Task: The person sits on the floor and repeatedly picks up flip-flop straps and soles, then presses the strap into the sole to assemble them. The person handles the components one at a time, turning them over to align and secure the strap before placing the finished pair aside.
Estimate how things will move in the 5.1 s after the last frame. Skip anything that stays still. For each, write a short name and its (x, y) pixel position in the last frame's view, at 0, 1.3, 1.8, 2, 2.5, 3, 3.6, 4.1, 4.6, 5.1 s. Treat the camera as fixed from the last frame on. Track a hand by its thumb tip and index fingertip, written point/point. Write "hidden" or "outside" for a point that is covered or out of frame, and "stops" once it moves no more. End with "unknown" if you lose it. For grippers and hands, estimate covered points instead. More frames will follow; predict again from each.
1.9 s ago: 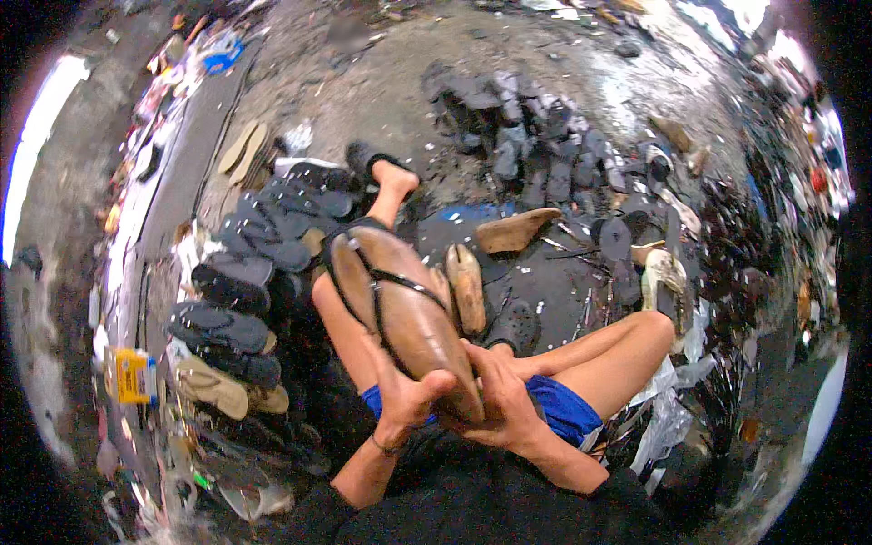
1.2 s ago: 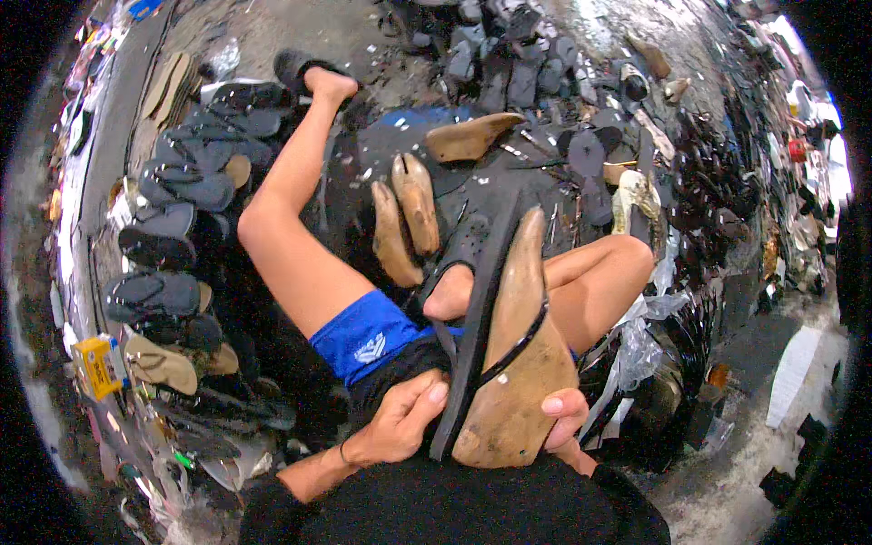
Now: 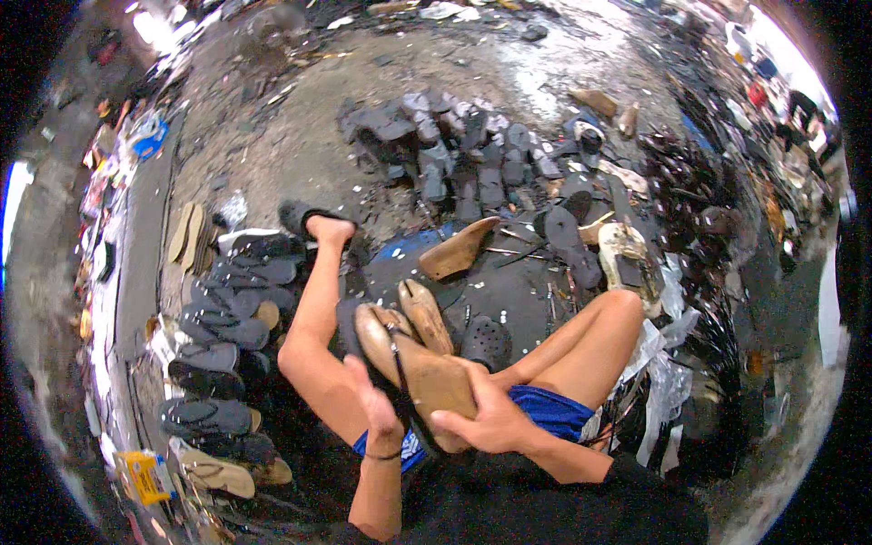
black flip-flop: (381, 375) (275, 536) hidden hidden hidden (248, 528) stops
tan flip-flop: hidden hidden (421, 186) (361, 348) (437, 467) (389, 412) (384, 389) (370, 397) (363, 377) (349, 380)
wooden shoe last: (420, 375) (488, 278) stops
wooden shoe last: (425, 316) (425, 316) (425, 316) (425, 316) (425, 316) (425, 316) (447, 417) (379, 395) (366, 365) (336, 388)
left hand: (349, 352)/(369, 321) (236, 534)/(234, 533) (297, 369)/(282, 360) (343, 349)/(333, 334) (423, 460)/(426, 453) (375, 415)/(341, 398) (356, 387)/(386, 360) (342, 394)/(381, 366) (304, 220)/(321, 220) (320, 212)/(322, 215)
right hand: (438, 414)/(451, 359) (416, 244)/(424, 229) (450, 216)/(458, 202) (420, 377)/(409, 353) (470, 470)/(436, 448) (418, 349)/(422, 316) (486, 426)/(471, 399) (393, 423)/(392, 381) (380, 433)/(364, 374) (408, 421)/(393, 422)

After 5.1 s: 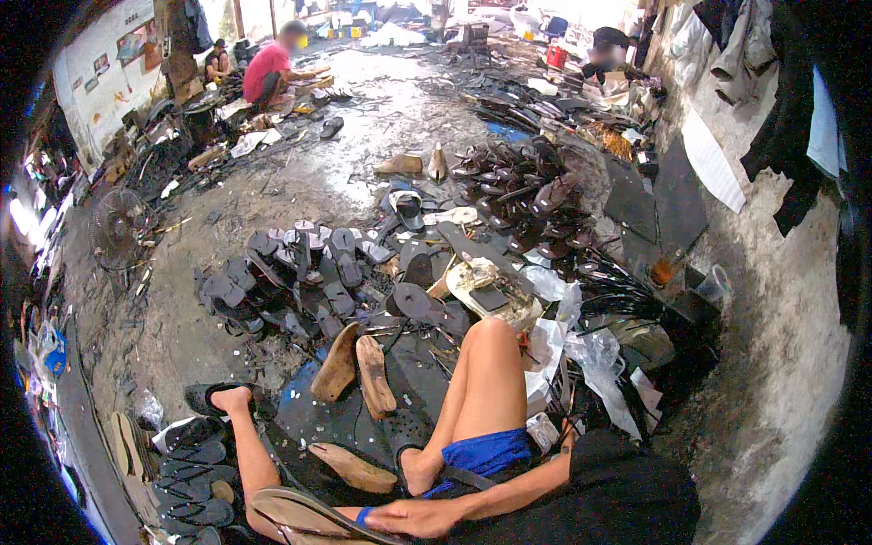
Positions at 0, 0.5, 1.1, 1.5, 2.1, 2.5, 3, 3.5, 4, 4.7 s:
tan flip-flop: (320, 515) (329, 513) (415, 485) (441, 488) (385, 471) (363, 468) hidden hidden hidden outside
black square-toed flip-flop: hidden hidden hidden hidden hidden hidden hidden hidden (224, 302) (398, 542)
wooden shoe last: (313, 526) outside (409, 502) (440, 493) (388, 489) (359, 485) (343, 464) (339, 433) stops
left hand: (219, 385)/(223, 386) (255, 434)/(255, 439) (364, 520)/(370, 518) outside (404, 525)/(370, 508) (378, 537)/(333, 510) unknown
right hand: (368, 524)/(363, 530) (391, 541)/(371, 528) (439, 496)/(393, 495) (485, 492)/(444, 490) (411, 520)/(382, 467) (384, 506)/(365, 464) (366, 465)/(358, 441) (269, 354)/(267, 346) (253, 321)/(253, 316) (431, 535)/(379, 530)

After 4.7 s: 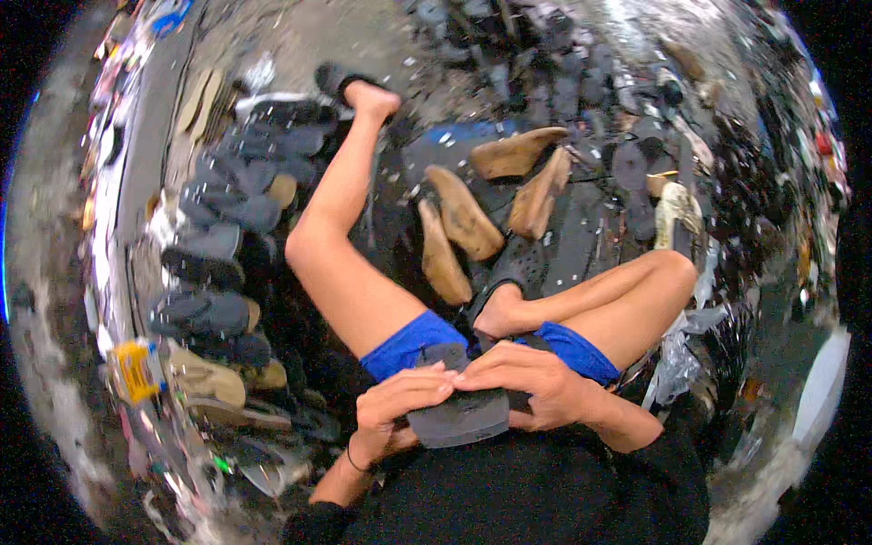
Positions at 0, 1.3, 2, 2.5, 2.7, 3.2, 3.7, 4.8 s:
black square-toed flip-flop: (456, 402) (414, 294) (396, 281) (404, 310) (388, 315) (387, 303) (399, 273) (419, 313)
wooden shoe last: (540, 193) (575, 176) (568, 193) stops
wooden shoe last: (514, 154) (514, 154) (513, 146) (424, 335) (411, 340) (390, 290) (405, 270) (374, 347)
left hand: (426, 417)/(440, 396) (379, 145)/(372, 138) (349, 221)/(361, 213) (373, 296)/(414, 277) (369, 307)/(415, 284) (358, 291)/(405, 265) (414, 276)/(397, 240) (446, 377)/(404, 321)
right hand: (491, 417)/(461, 382) (524, 174)/(556, 171) (505, 162)/(514, 165) (465, 380)/(478, 322) (450, 384)/(458, 328) (414, 334)/(424, 287) (436, 363)/(455, 281) (445, 393)/(443, 381)

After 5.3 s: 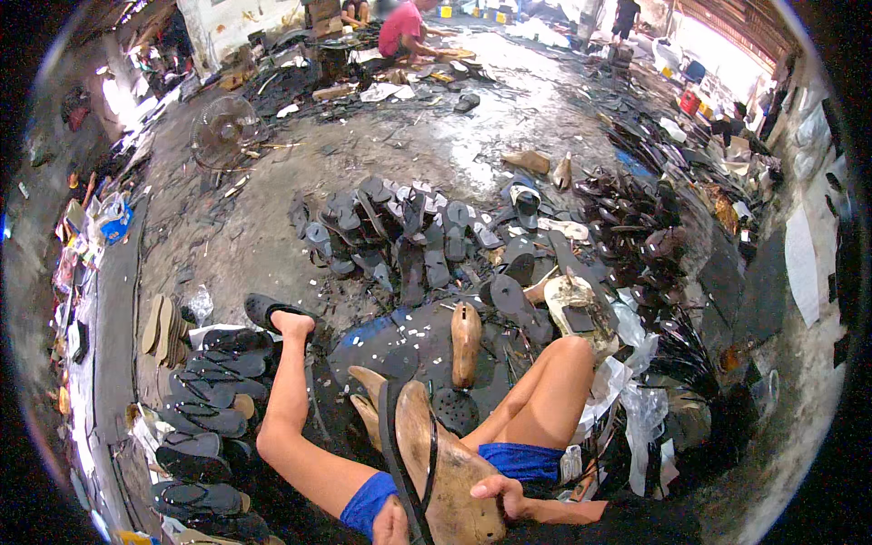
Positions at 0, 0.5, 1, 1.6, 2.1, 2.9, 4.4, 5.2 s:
black square-toed flip-flop: (401, 461) (350, 473) (348, 466) (369, 440) (193, 458) (187, 436) stops
black flip-flop with white sticker: hidden hidden hidden hidden (391, 267) (359, 310) (405, 474) (360, 491)
wooden shoe last: (443, 470) (402, 478) (410, 475) (436, 344) stops
wooden shoe last: (368, 383) (368, 383) (368, 383) (368, 383) (368, 383) (368, 383) (392, 384) (354, 481)
left hand: (400, 501)/(407, 489) (394, 493)/(426, 481) (305, 454)/(335, 431) (338, 438)/(334, 420) (184, 460)/(155, 448) (340, 331)/(321, 322) (410, 477)/(410, 454) (335, 492)/(368, 458)
right hand: (457, 496)/(406, 452) (495, 534)/(397, 491) (434, 496)/(425, 459) (356, 392)/(345, 381) (378, 281)/(388, 263) (397, 343)/(395, 326) (402, 392)/(403, 376) (382, 504)/(375, 469)

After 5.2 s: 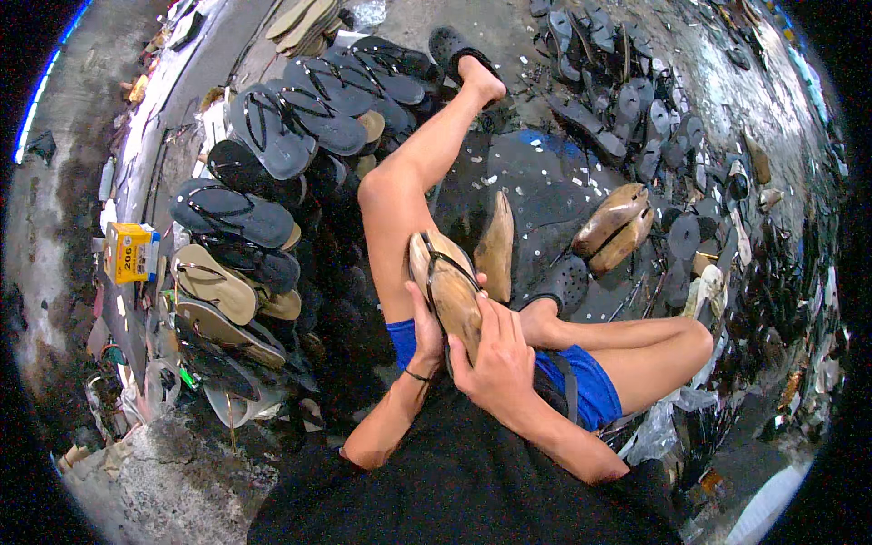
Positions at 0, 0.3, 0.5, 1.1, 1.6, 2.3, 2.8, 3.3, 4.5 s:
black flip-flop with white sticker: (439, 302) (467, 263) (492, 260) (482, 297) (509, 338) (578, 362) (580, 368) (543, 289) (244, 177)
wooden shoe last: (452, 293) (478, 252) (490, 255) (478, 294) (488, 359) (589, 372) (593, 395) hidden (532, 221)
left hand: (405, 282)/(466, 269) (447, 255)/(472, 238) (502, 294)/(488, 241) (475, 333)/(464, 266) (431, 477)/(471, 327) (525, 352)/(512, 347) (517, 410)/(505, 433) (498, 358)/(494, 306) (336, 224)/(320, 198)
right hand: (457, 339)/(485, 295) (480, 322)/(513, 274) (496, 316)/(532, 259) (511, 369)/(515, 323) (512, 386)/(491, 383) (613, 411)/(565, 327) (617, 443)/(577, 382) (527, 355)/(560, 289) (602, 155)/(609, 145)

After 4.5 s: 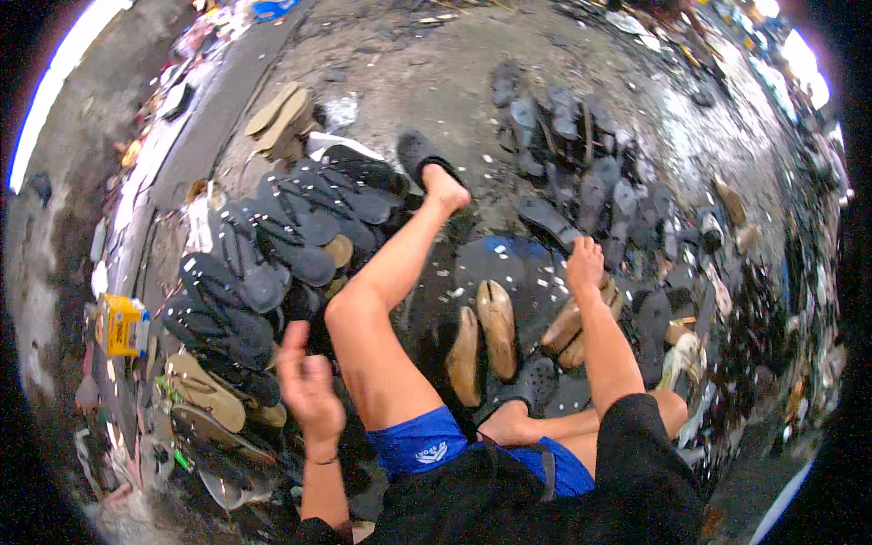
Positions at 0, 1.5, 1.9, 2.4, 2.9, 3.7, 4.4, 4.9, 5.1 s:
black flip-flop with white sticker: (552, 225) (436, 461) (405, 404) (403, 433) (399, 434) (460, 470) outside (523, 529) (534, 519)
wooden shoe last: (465, 357) (469, 331) (491, 445) (427, 445) (420, 403) (453, 419) (485, 463) (536, 497) (532, 487)
left hand: (309, 361)/(294, 333) (443, 442)/(456, 418) (400, 379)/(423, 363) (357, 405)/(418, 388) (378, 391)/(424, 377) (445, 469)/(443, 396) outside/(462, 453) (475, 518)/(466, 532) (458, 516)/(454, 531)
right hand: (568, 248)/(575, 238) (454, 380)/(476, 342) (525, 483)/(509, 446) (445, 493)/(464, 452) (429, 450)/(450, 417) (473, 474)/(477, 437) (491, 525)/(465, 451) (581, 528)/(536, 479) (566, 530)/(522, 480)

